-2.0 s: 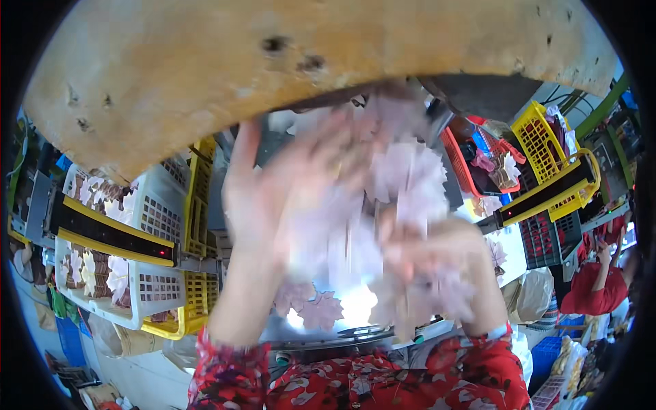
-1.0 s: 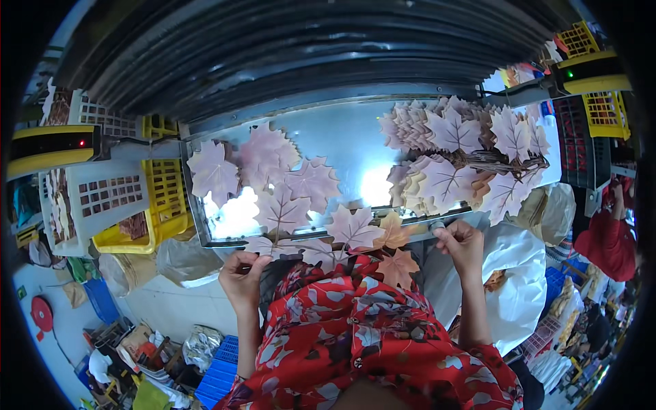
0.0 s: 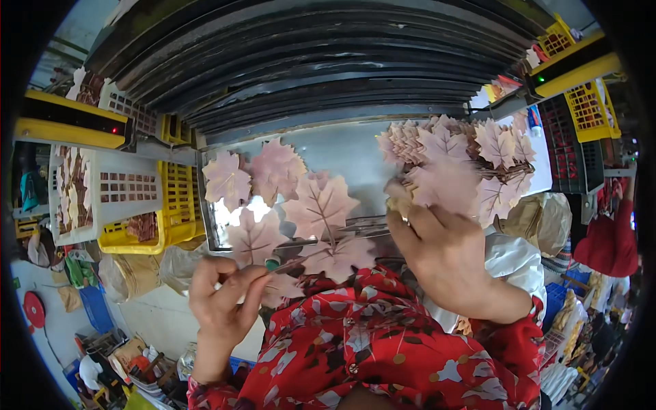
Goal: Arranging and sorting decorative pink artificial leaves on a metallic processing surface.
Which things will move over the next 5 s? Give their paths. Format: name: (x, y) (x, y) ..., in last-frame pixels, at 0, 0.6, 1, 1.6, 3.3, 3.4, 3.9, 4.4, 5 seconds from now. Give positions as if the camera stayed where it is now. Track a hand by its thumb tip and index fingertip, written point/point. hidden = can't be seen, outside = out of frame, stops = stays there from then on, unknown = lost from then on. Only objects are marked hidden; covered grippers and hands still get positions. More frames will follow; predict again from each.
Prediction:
pink maple leaf sprig with brown stems: (333, 228) (507, 188) (490, 163) (497, 163) (455, 132) stops
stack of small pink leaves: (319, 191) (319, 191) (319, 191) (319, 191) (319, 178) (316, 191) (322, 210) (326, 203) (326, 203)
small pink maple leaf: hidden hidden hidden hidden hidden (330, 177) (356, 174) (363, 136) outside
medium pink maple leaf: hidden hidden hidden (275, 165) (275, 165) (275, 165) (275, 165) (340, 164) (346, 103)
left hand: (265, 276)/(262, 268) (435, 212)/(444, 197) (435, 173)/(438, 150) (456, 186)/(457, 173) (314, 179)/(309, 175) (310, 185)/(306, 181) (321, 199)/(316, 183) (339, 149)/(326, 148) (331, 60)/(327, 60)
right hand: (406, 247)/(397, 222) (555, 197)/(559, 182) (520, 173)/(523, 159) (501, 203)/(512, 179) (341, 173)/(343, 166) (354, 173)/(351, 163) (381, 164)/(378, 153) (364, 141)/(363, 129) (399, 1)/outside

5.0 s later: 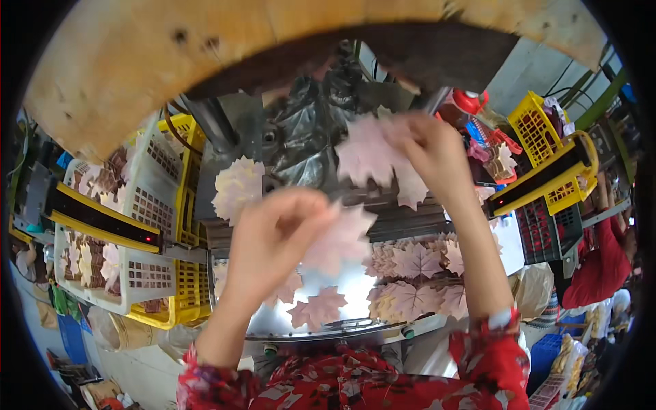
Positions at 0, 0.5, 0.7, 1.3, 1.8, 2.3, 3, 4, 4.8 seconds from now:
small pink maple leaf: (366, 151) (355, 163) stops
large pale pink maple leaf: (239, 189) (239, 189) (239, 189) (242, 192) (264, 177) (294, 188) (291, 175) (273, 168) (299, 161)
left hand: (329, 215)/(326, 213) (350, 142)/(329, 122) (346, 121)/(322, 104) (237, 180)/(224, 164) (241, 160)/(230, 146) (264, 155)/(262, 146) (273, 145)/(266, 133) (264, 142)/(267, 157) (292, 162)/(278, 132)
right hand: (387, 141)/(386, 136) (358, 99)/(368, 77) (365, 90)/(374, 70) (341, 77)/(349, 58) (349, 104)/(353, 84) (318, 119)/(320, 96) (318, 92)/(321, 71) (293, 126)/(303, 111) (303, 138)/(323, 124)

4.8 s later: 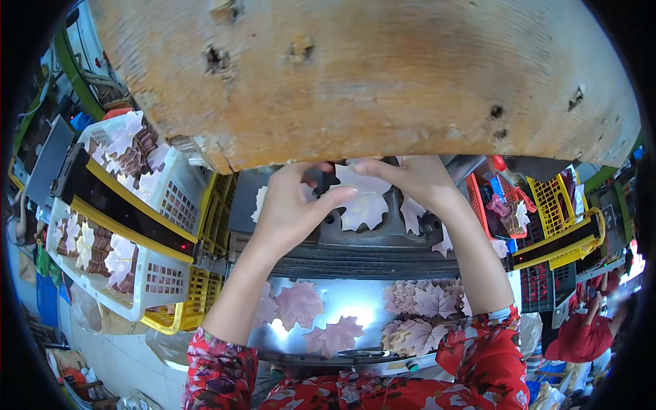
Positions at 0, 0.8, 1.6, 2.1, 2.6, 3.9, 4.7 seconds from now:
pink maple leaf sprig with brown stems: hidden hidden hidden (341, 311) (328, 326) (412, 359) (455, 317)
left hand: (345, 194)/(333, 160) (356, 215)/(355, 200) (376, 130)/(377, 124) (324, 334)/(330, 300) (268, 371)/(261, 371) (348, 373)/(353, 361) (426, 325)/(433, 309)
right hand: (358, 172)/(374, 161) (387, 139)/(386, 120) (436, 105)/(434, 97) (390, 360)/(380, 350) (410, 367)/(411, 372) (466, 364)/(470, 360) (490, 317)/(498, 301)

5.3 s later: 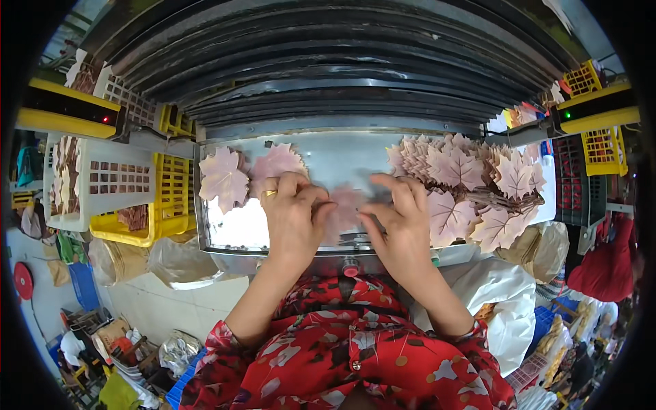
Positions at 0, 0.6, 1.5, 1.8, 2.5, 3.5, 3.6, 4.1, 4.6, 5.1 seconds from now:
pink maple leaf sprig with brown stems: hidden hidden hidden hidden hidden hidden hidden hidden (334, 148) (326, 234)
stack of small pink leaves: (343, 210) (317, 212) (323, 228) (328, 220) (323, 217) (323, 217) (323, 217) (323, 217) hidden hidden
small pink maple leaf: hidden (343, 183) (355, 192) (354, 199) outside (394, 13) stops
small pink maple leaf: hidden hidden (382, 181) (387, 184) hidden outside outside outside outside outside
medium pink maple leaf: (279, 164) (279, 164) (279, 164) (279, 164) (398, 50) hidden hidden hidden hidden hidden
left hand: (325, 208)/(320, 193) (316, 204)/(306, 192) (316, 207)/(317, 203) (320, 205)/(321, 195) (388, 34)/(365, 25) outside outside outside (202, 26)/(282, 4) (271, 209)/(271, 176)
right hand: (363, 221)/(371, 208) (360, 181)/(362, 176) (370, 198)/(372, 189) (374, 205)/(375, 191) outside outside outside outside (398, 174)/(378, 167) outside

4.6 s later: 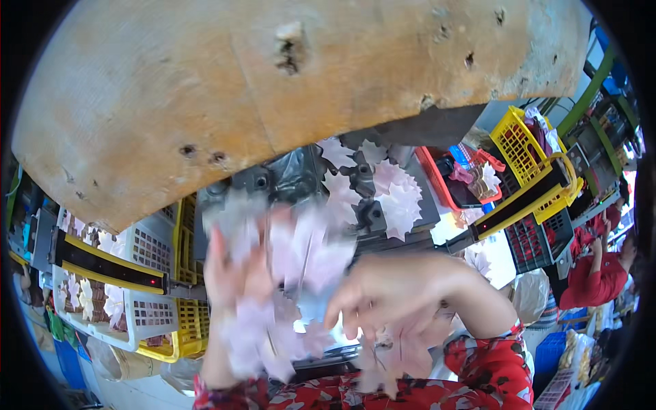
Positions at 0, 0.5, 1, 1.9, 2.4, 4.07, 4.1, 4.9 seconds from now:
pink maple leaf sprig with brown stems: (313, 292) (316, 349) stops
large pale pink maple leaf: (235, 229) (235, 229) (235, 229) (240, 232) (272, 213) (282, 202) (286, 201) (302, 199)
left hand: (215, 227)/(266, 212) (283, 345)/(279, 327) (341, 244)/(336, 218) (230, 236)/(224, 222) (257, 200)/(242, 187) (251, 210)/(240, 195) (247, 211)/(236, 195) (252, 368)/(246, 367)
right hand: (349, 325)/(340, 318) (356, 160)/(350, 138) (352, 160)/(343, 148) (337, 124)/(338, 103) (277, 178)/(282, 149) (273, 174)/(283, 164) (278, 175)/(286, 165) (416, 357)/(425, 361)

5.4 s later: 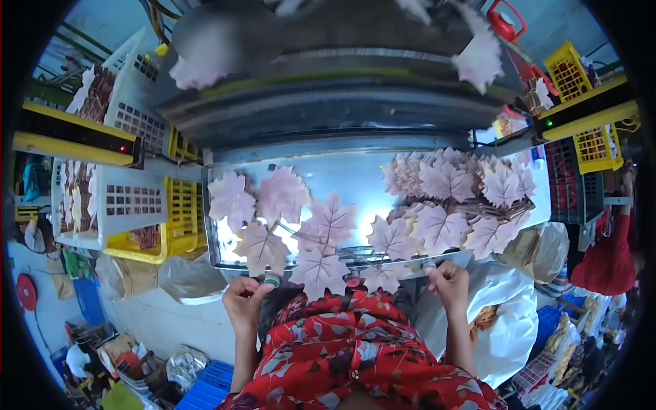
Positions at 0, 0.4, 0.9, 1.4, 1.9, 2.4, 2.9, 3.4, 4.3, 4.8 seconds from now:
pink maple leaf sprig with brown stems: (324, 246) (324, 246) (322, 251) (364, 258) (492, 213) (468, 211) stops
stack of small pink leaves: hidden hidden hidden hidden (340, 235) (340, 235) (325, 242) (314, 247) (321, 246) (334, 232)
left hand: (270, 286)/(257, 288) (267, 289)/(256, 291) (297, 240)/(300, 230) (275, 266)/(274, 254) (451, 227)/(457, 214) (310, 247)/(308, 238) (313, 241)/(307, 232) (301, 236)/(298, 236) (308, 241)/(303, 242) (322, 224)/(312, 203)
right hand: (427, 269)/(433, 282) (425, 272)/(432, 284) (371, 274)/(372, 265) (418, 276)/(419, 265) (530, 218)/(530, 202) (452, 286)/(464, 281) (339, 232)/(342, 224) (330, 233)/(327, 223) (358, 220)/(368, 200) (364, 215)/(371, 191)

